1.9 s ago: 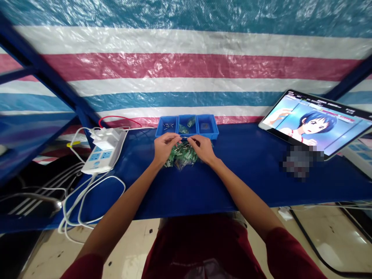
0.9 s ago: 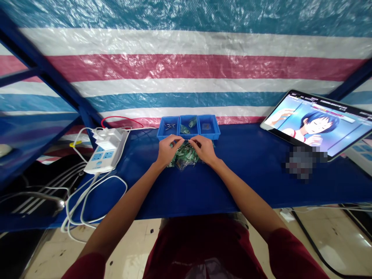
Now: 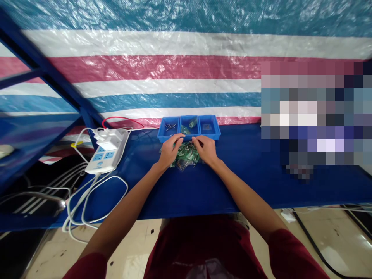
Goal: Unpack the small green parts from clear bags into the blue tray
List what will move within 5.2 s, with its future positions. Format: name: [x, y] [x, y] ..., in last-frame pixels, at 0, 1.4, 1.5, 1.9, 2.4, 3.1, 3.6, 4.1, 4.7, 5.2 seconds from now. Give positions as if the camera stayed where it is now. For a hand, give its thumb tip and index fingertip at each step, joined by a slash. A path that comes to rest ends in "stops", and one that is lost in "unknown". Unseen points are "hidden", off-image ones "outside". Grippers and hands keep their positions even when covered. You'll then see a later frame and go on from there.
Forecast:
tiny dark component with wire leads: [187, 137] [187, 140] [188, 141] [187, 141] [186, 140] [187, 139] [187, 138] [172, 124] hidden hidden
left hand: [183, 139]/[185, 138] [184, 140]/[184, 139] [185, 141]/[184, 143] [185, 141]/[184, 145] [185, 140]/[185, 140] [183, 140]/[184, 140] [184, 141]/[186, 137] [172, 123]/[173, 121] [181, 154]/[181, 144] [176, 167]/[178, 155]

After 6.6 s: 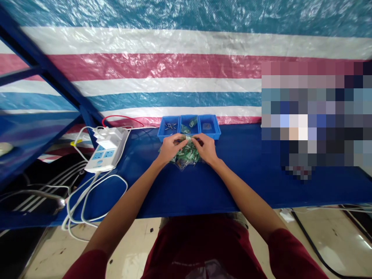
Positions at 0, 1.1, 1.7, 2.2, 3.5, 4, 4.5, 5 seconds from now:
clear bag with green part: [187, 139] [188, 139] [187, 137] [183, 121] [187, 129] stops
left hand: [189, 141]/[187, 141] [185, 134]/[186, 135] [187, 138]/[184, 134] [185, 119]/[183, 114] [188, 161]/[188, 144] [188, 161]/[187, 143] [186, 148]/[188, 138] [183, 136]/[185, 136]
right hand: [192, 139]/[190, 141] [194, 139]/[190, 138] [191, 138]/[190, 139] [196, 135]/[194, 141] [188, 162]/[191, 142] [188, 161]/[192, 141] [193, 143]/[191, 139] [194, 144]/[195, 143]

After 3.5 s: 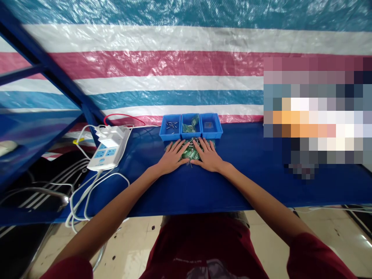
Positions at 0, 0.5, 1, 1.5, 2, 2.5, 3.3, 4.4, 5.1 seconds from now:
left hand: [190, 160]/[190, 143] [190, 160]/[189, 142] [187, 147]/[190, 137] [184, 135]/[187, 134] [185, 139]/[187, 139] [185, 139]/[187, 140] [188, 137]/[188, 137] [184, 138]/[185, 140] [185, 138]/[185, 139]
right hand: [189, 161]/[193, 141] [190, 160]/[194, 140] [194, 142]/[193, 137] [196, 143]/[196, 142] [195, 156]/[196, 147] [194, 149]/[196, 147] [192, 133]/[190, 136] [191, 135]/[191, 137] [189, 137]/[191, 142]

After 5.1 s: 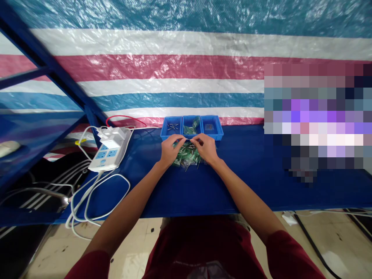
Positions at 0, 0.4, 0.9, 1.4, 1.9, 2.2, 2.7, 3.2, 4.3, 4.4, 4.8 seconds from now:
tiny dark component with wire leads: [188, 139] [189, 138] [189, 137] [187, 142] [188, 138] [170, 127] hidden hidden hidden hidden hidden
left hand: [185, 139]/[185, 140] [182, 137]/[182, 137] [183, 139]/[187, 138] [186, 140]/[184, 138] [186, 139]/[185, 141] [171, 127]/[170, 123] [182, 140]/[185, 140] [187, 149]/[187, 147] [185, 142]/[185, 143] [184, 141]/[184, 142] [186, 139]/[184, 139]
right hand: [190, 139]/[191, 143] [192, 137]/[192, 143] [193, 136]/[193, 143] [189, 141]/[187, 144] [191, 138]/[189, 141] [194, 136]/[191, 139] [191, 147]/[194, 144] [193, 146]/[192, 145] [189, 141]/[188, 142] stops

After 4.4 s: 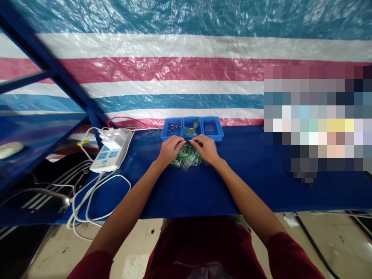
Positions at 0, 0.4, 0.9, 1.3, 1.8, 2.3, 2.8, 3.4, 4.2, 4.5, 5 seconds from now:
clear bag with green part: hidden hidden hidden hidden hidden [176, 145] [186, 133] [192, 141] stops
tiny dark component with wire leads: [188, 141] [188, 140] [190, 136] [176, 129] hidden hidden hidden hidden hidden hidden hidden
left hand: [185, 142]/[185, 143] [187, 140]/[185, 140] [184, 138]/[186, 136] [176, 128]/[176, 129] [177, 152]/[178, 145] [173, 142]/[176, 140] [183, 129]/[182, 128] [192, 142]/[189, 142] [190, 141]/[189, 141] [190, 141]/[188, 138] [191, 141]/[189, 141]

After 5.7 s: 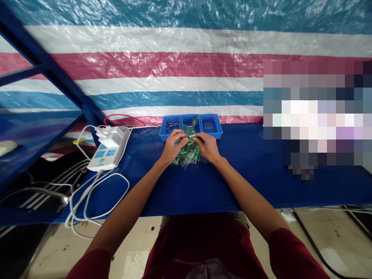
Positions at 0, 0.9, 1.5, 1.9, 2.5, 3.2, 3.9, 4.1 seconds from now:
clear bag with green part: [189, 138] [189, 136] [192, 125] stops
left hand: [189, 139]/[188, 140] [175, 130]/[179, 138] [185, 147]/[186, 146] [184, 147]/[183, 148] [187, 141]/[187, 143] [189, 141]/[187, 139] [190, 143]/[192, 141] [187, 139]/[190, 138]

